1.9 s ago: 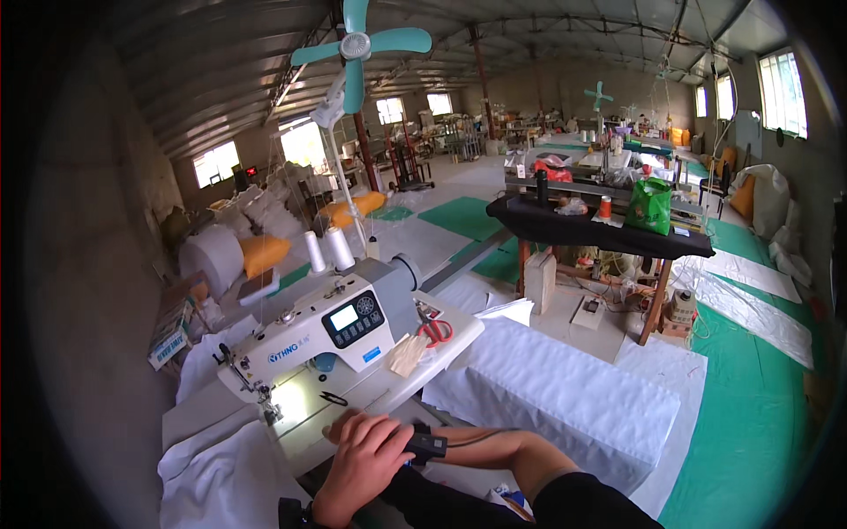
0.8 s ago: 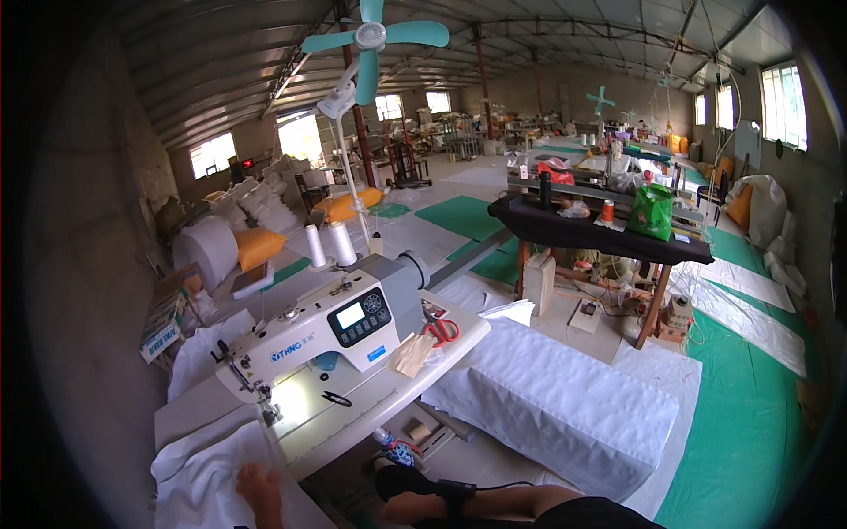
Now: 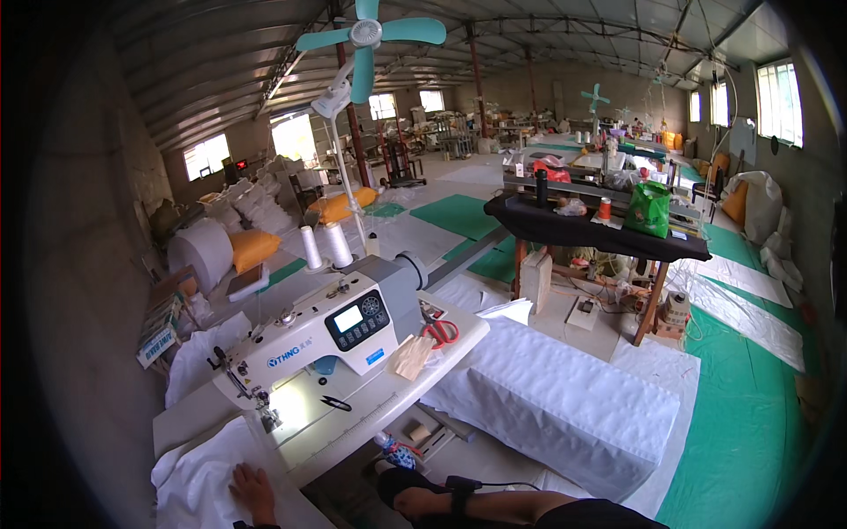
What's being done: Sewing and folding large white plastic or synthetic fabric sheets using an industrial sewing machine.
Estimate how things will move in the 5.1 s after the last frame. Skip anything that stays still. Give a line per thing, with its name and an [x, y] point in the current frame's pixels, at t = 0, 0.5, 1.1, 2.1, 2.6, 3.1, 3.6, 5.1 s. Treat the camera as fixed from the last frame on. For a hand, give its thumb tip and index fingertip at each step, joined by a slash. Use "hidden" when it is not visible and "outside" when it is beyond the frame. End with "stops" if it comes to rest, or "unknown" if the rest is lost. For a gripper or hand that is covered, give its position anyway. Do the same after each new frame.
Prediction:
left hand: [260, 474]/[244, 469] [260, 474]/[244, 468] [279, 455]/[270, 445] [366, 451]/[353, 442] [292, 446]/[288, 435] [123, 439]/[131, 436] [145, 447]/[132, 439] [172, 448]/[158, 434]
right hand: [398, 509]/[399, 511] [396, 505]/[398, 509] [303, 298]/[292, 306] [232, 368]/[243, 372] [249, 391]/[248, 389] outside outside outside

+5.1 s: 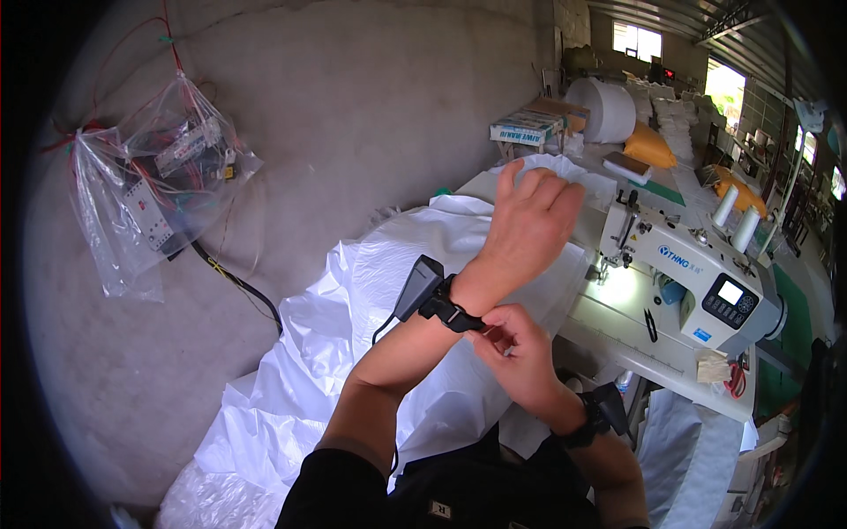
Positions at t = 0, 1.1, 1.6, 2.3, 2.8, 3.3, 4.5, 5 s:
left hand: [570, 211]/[579, 191] [561, 249]/[565, 243] [560, 264]/[562, 260] [607, 365]/[625, 366] [669, 365]/[680, 350] [685, 393]/[699, 382] [658, 421]/[667, 408] [655, 424]/[675, 410]
right hand: [470, 335]/[487, 322] [474, 336]/[489, 325] [475, 337]/[489, 332] [509, 321]/[509, 297] [755, 212]/[750, 205] [774, 255]/[773, 248] [709, 253]/[710, 247] [674, 273]/[680, 275]

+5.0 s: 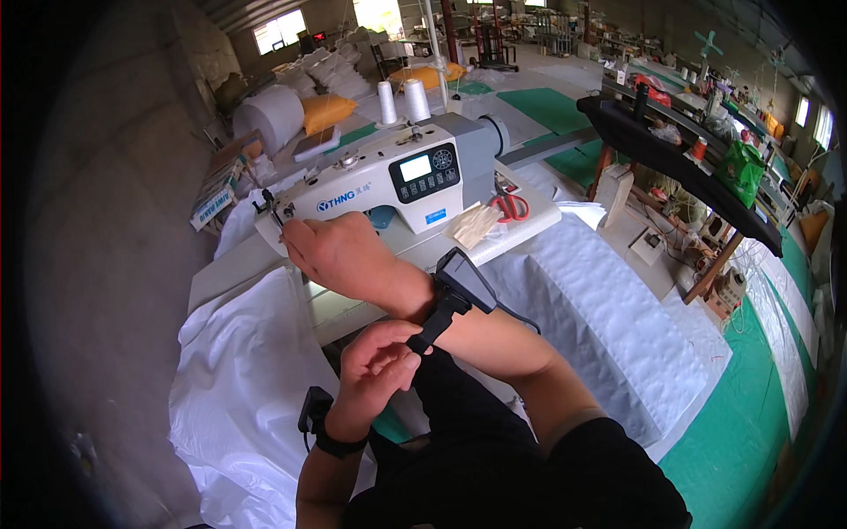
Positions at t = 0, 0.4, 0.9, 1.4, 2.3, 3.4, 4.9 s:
large white plastic sheet: [251, 384] [251, 384] [251, 384] [260, 417] [272, 395] [240, 385] [251, 406]
left hand: [412, 358]/[415, 330] [386, 376]/[395, 365] [378, 311]/[382, 304] [243, 379]/[230, 369] [276, 296]/[274, 293] [297, 273]/[293, 269] [317, 274]/[319, 280]
right hand: [293, 242]/[301, 236] [278, 326]/[272, 324] [358, 464]/[341, 457] [342, 420]/[345, 410] [348, 430]/[362, 435] [341, 398]/[351, 391] [332, 298]/[327, 283]

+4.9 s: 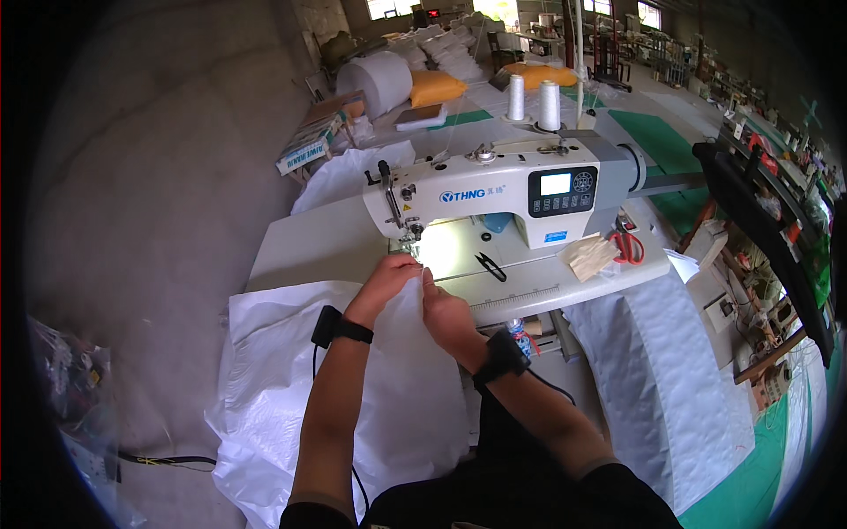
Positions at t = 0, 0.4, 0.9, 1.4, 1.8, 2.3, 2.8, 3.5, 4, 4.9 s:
large white plastic sheet: [311, 390] [309, 384] [311, 382] [315, 368] [316, 367] [314, 356] [315, 354] [308, 378] [305, 388] [309, 370]
left hand: [420, 266]/[419, 272] [412, 264]/[412, 270] [416, 268]/[413, 272] [419, 263]/[413, 265] [419, 276]/[415, 270] [413, 272]/[412, 264] [412, 270]/[411, 268] [410, 293]/[411, 281] [422, 298]/[424, 288] [420, 286]/[418, 280]
right hand: [429, 295]/[427, 278] [426, 302]/[432, 279] [419, 281]/[421, 283] [426, 292]/[428, 279] [421, 295]/[421, 278] [416, 295]/[416, 296] [416, 291]/[417, 286] [428, 319]/[431, 297] [426, 321]/[429, 307] [429, 239]/[429, 238]

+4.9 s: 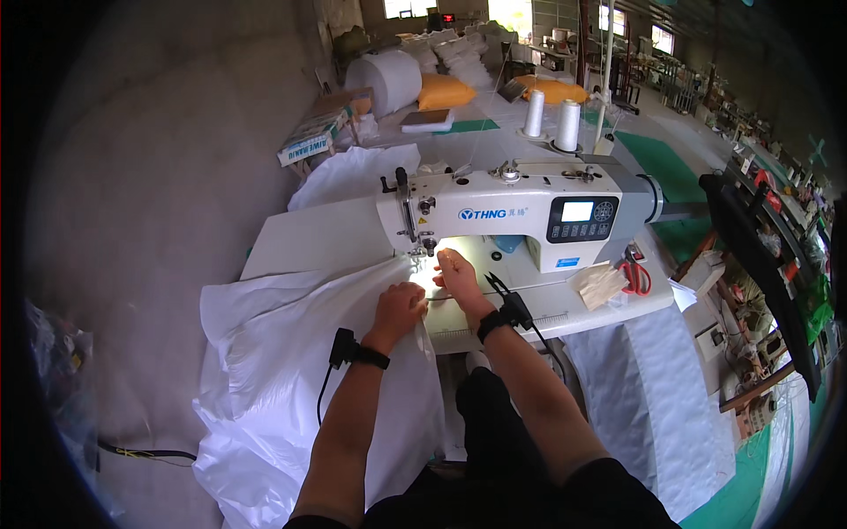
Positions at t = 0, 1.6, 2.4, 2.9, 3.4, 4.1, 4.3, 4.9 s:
large white plastic sheet: [304, 384] [383, 346] [360, 285] [316, 300] [278, 436] [304, 501] [315, 443] [380, 343]
left hand: [425, 301]/[423, 294] [406, 286]/[406, 282] [308, 287]/[305, 278] [309, 281]/[311, 268] [348, 366]/[341, 348] [368, 449]/[345, 433] [371, 440]/[353, 431] [353, 439]/[349, 435]
right hand: [439, 253]/[437, 252] [425, 352]/[427, 350] [437, 420]/[441, 412] [414, 422]/[419, 421] [395, 476]/[399, 475] [410, 473]/[413, 478] [408, 476]/[408, 474] [398, 455]/[401, 456]

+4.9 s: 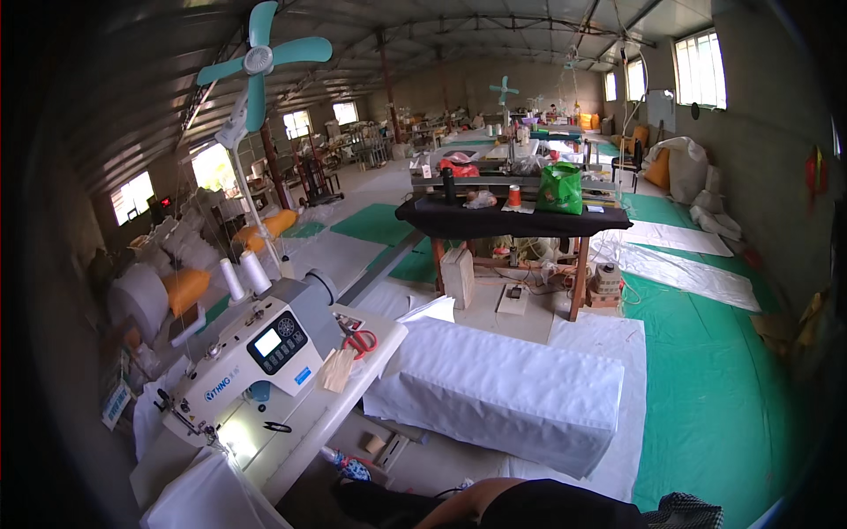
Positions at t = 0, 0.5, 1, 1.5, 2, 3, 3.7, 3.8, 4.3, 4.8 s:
large white plastic sheet: [209, 500] [209, 498] outside stops
left hand: outside outside outside outside [296, 476]/[294, 457] [359, 466]/[365, 453] [346, 469]/[347, 453] [349, 469]/[344, 456] [346, 477]/[336, 473] [339, 473]/[334, 464]
right hand: outside outside [288, 449]/[287, 459] [315, 267]/[309, 265] [333, 287]/[327, 274] [359, 304]/[349, 294] [320, 317]/[304, 318] [297, 324]/[281, 334] [225, 375]/[234, 379] [237, 423]/[235, 419]

